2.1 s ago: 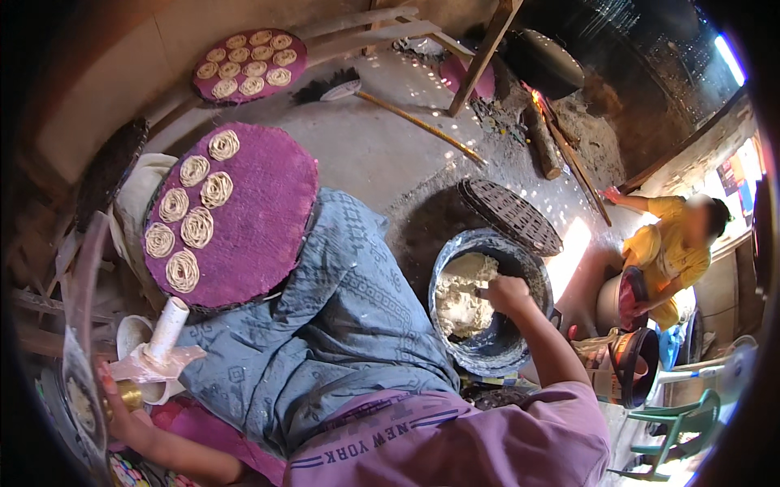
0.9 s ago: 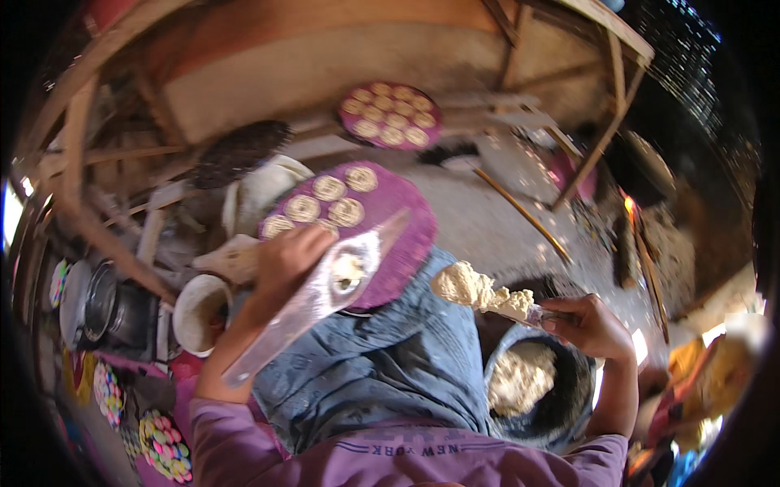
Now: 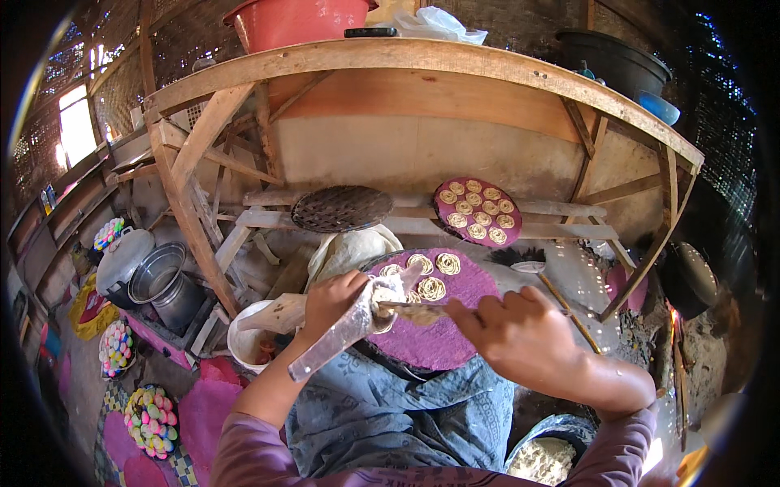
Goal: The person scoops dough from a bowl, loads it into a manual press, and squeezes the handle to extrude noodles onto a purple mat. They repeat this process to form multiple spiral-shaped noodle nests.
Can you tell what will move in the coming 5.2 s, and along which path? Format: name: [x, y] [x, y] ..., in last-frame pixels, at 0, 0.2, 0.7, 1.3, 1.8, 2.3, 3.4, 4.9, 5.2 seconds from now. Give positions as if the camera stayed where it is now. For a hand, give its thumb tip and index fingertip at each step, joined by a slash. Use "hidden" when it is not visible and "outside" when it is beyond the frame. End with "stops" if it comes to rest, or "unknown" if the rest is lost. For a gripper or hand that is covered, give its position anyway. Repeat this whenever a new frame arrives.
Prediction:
dark wooden press handle with brass cylinder: [373, 307] [374, 307] [338, 264] [308, 279] [303, 297] [380, 346] [404, 331] [426, 302] [432, 294]
pale wooden press plunger: [278, 315] [279, 318] [266, 324] [324, 347] [388, 367] [488, 315] [444, 283] [439, 278] [453, 273]
dough spatula: [433, 310] [419, 319] [396, 312] [576, 332] hidden hidden [555, 451] stops
left hand: [376, 302]/[366, 287] [372, 293]/[367, 278] [345, 268]/[337, 251] [323, 286]/[310, 267] [305, 290]/[310, 294] [395, 344]/[395, 323] [320, 212]/[384, 207] [347, 222]/[375, 222] [370, 243]/[401, 261]
right hand: [486, 331]/[462, 305] [468, 337]/[443, 313] [428, 351]/[416, 312] [593, 376]/[588, 364] [524, 404]/[510, 407] [487, 327]/[474, 311] [501, 311]/[453, 372] [470, 291]/[469, 324] [482, 289]/[474, 321]

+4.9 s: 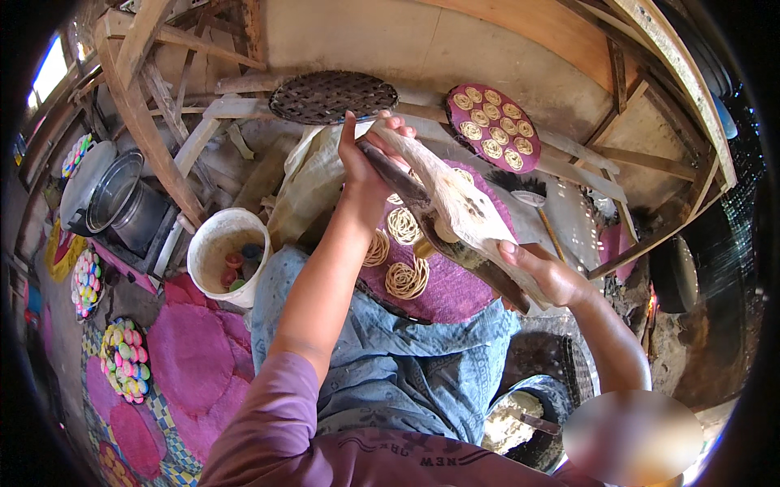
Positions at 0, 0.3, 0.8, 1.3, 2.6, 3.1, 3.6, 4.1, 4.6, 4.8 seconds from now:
dark wooden press handle with brass cylinder: [441, 239] [449, 228] [444, 226] [448, 230] [556, 294] [552, 293] [552, 292] [549, 288] [548, 284] [494, 270]
pale wooden press plunger: [463, 209] [481, 205] [478, 202] [484, 213] [576, 295] [571, 294] [572, 292] [569, 289] [570, 282] [549, 254]
left hand: [342, 113]/[382, 116] [371, 144]/[407, 171] [410, 196]/[420, 219] [402, 288]/[389, 257] [393, 271]/[391, 275] [396, 276]/[393, 276] [395, 275]/[392, 276] [395, 272]/[393, 274] [390, 239]/[409, 229] [378, 100]/[455, 112]
right hand: [507, 239]/[488, 273] [520, 239]/[493, 270] [516, 240]/[485, 266] [517, 257]/[487, 279] [523, 312]/[515, 304] [524, 311]/[509, 303] [523, 313]/[512, 304] [524, 313]/[512, 298] [534, 306]/[508, 300] [564, 298]/[493, 291]

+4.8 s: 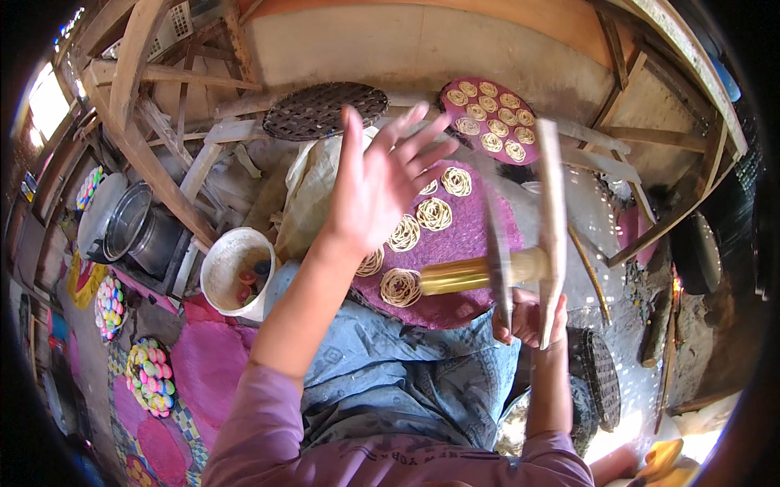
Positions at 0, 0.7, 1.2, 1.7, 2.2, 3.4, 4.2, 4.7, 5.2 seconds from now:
dark wooden press handle with brass cylinder: [494, 270] [443, 225] [455, 231] [479, 229] [482, 223] [465, 266] [492, 272] [498, 267] [518, 262]
pale wooden press plunger: [551, 250] [466, 195] [475, 202] [508, 212] [512, 211] [486, 241] [514, 252] [528, 253] [545, 251]
left hand: [338, 115]/[425, 113] [346, 125]/[382, 126] [350, 122]/[385, 129] [460, 191]/[460, 206] [456, 209]/[457, 217] [361, 150]/[394, 160] [407, 152]/[448, 164] [482, 244]/[472, 260] [452, 264]/[461, 239]
right hand: [570, 296]/[495, 292] [511, 207]/[496, 232] [517, 222]/[512, 272] [543, 241]/[520, 268] [539, 245]/[516, 265] [531, 258]/[513, 302] [549, 277]/[535, 307] [563, 285]/[540, 308] [574, 283]/[550, 303]

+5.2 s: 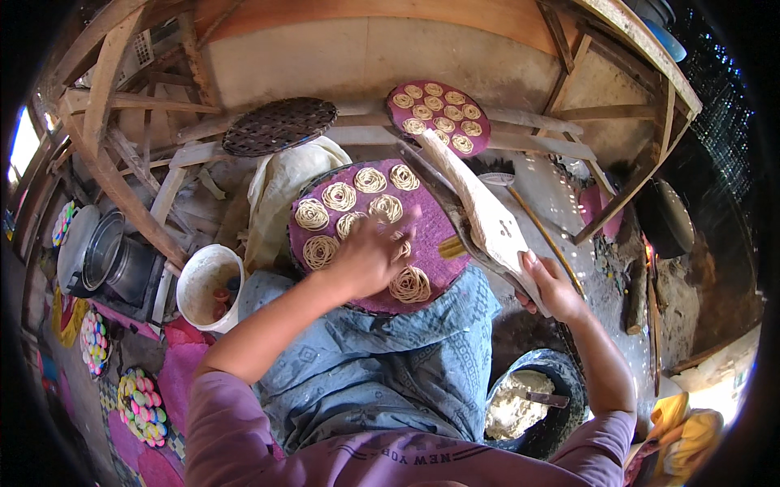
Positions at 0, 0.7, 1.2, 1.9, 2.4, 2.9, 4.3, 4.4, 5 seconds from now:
dark wooden press handle with brass cylinder: [468, 241] [448, 227] [456, 241] [469, 234] [495, 227] [539, 229] [385, 269] [378, 270] [284, 380]
pale wooden press plunger: [492, 226] [457, 205] [471, 219] [490, 225] [515, 217] [564, 221] [409, 248] [402, 249] [303, 361]
left hand: [406, 252]/[413, 228] [354, 140]/[375, 149] [362, 151]/[384, 162] [453, 209]/[455, 238] [448, 254]/[449, 233] [464, 327]/[467, 312] [291, 426]/[284, 415] [295, 445]/[289, 433] [347, 380]/[364, 353]
right hand: [525, 251]/[507, 276] [492, 215]/[499, 264] [504, 228]/[508, 264] [520, 246]/[509, 270] [540, 243]/[524, 265] [581, 260]/[549, 280] [454, 275]/[437, 305] [446, 276]/[430, 306] [356, 367]/[363, 346]

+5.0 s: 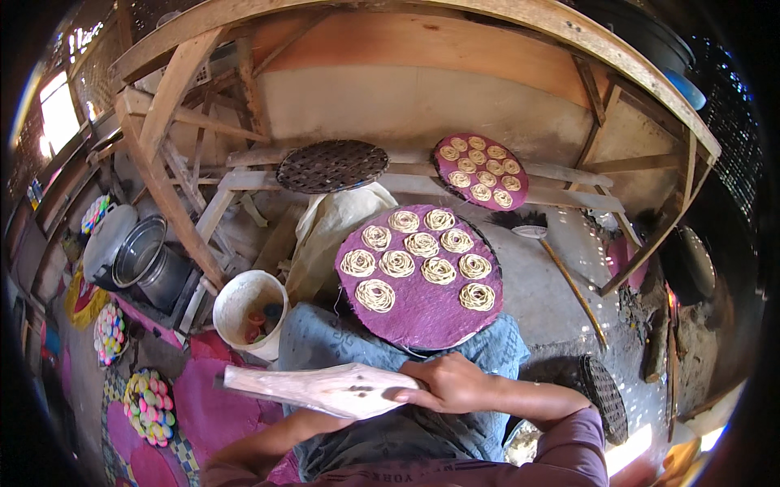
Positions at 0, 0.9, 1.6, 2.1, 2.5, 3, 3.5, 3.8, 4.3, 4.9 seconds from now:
dark wooden press handle with brass cylinder: [327, 404] [405, 356] [347, 327] [153, 276] [193, 268] [190, 259] [352, 304] [400, 324] [349, 306] [331, 308]
pale wooden press plunger: [347, 388] [454, 324] [550, 280] [285, 293] [274, 315] [269, 316] [287, 304] [303, 293] [251, 332] [237, 336]
dough spatula: hidden hidden hidden hidden [542, 449] [552, 441] [580, 417] [512, 355] [404, 342] [374, 331]
left hand: [390, 409]/[407, 385] [457, 382]/[460, 344] [387, 357]/[397, 321] [149, 256]/[167, 218] [204, 262]/[211, 248] [210, 252]/[216, 242] [349, 298]/[347, 267] [408, 307]/[402, 284] [351, 318]/[345, 284] [337, 316]/[322, 285]
right hand: [400, 397]/[404, 380] [407, 299]/[402, 236] [621, 207]/[628, 188] [550, 360]/[552, 357] [552, 458]/[552, 461] [557, 448]/[555, 446] [595, 432]/[592, 419] [545, 372]/[517, 372] [451, 346]/[424, 320] [425, 340]/[412, 325]

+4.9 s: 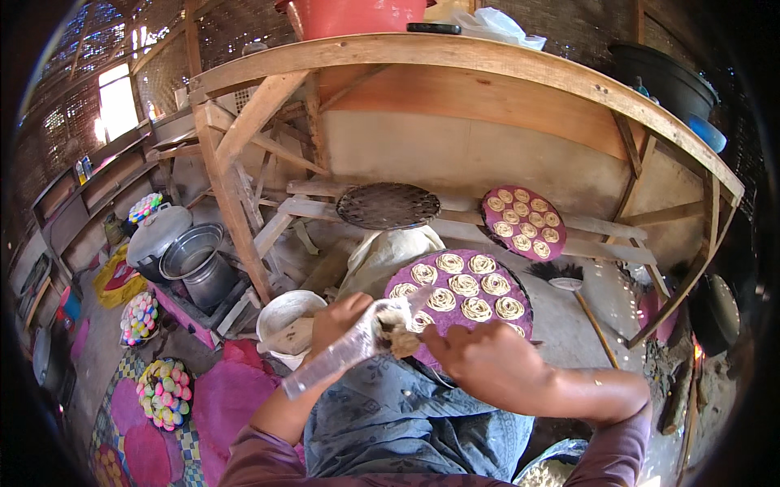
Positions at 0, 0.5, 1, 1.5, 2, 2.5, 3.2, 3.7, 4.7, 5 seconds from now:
dark wooden press handle with brass cylinder: [380, 326] [336, 298] [314, 304] [261, 323] [249, 327] [203, 320] [215, 332] [257, 326] [441, 421] [448, 393]
pale wooden press plunger: [290, 337] [272, 347] [288, 350] [305, 353] [299, 359] [284, 366] [307, 367] [350, 395] [449, 386] [503, 367]
dough spatula: [420, 341] [397, 355] [442, 376] [449, 397] [453, 413] [597, 440] [566, 475] stops
left hand: [384, 334]/[375, 305] [353, 303]/[339, 286] [330, 307]/[314, 284] [282, 321]/[256, 294] [276, 321]/[254, 297] [232, 326]/[230, 305] [231, 334]/[230, 319] [260, 328]/[268, 328] [456, 445]/[477, 412] [427, 361]/[458, 316]
right hand: [460, 354]/[451, 341] [422, 377]/[414, 352] [471, 393]/[458, 380] [471, 414]/[467, 400] [478, 428]/[469, 412] [611, 452]/[611, 454] [394, 403]/[417, 388] [391, 409]/[368, 405] [462, 428]/[468, 368] [546, 405]/[479, 431]

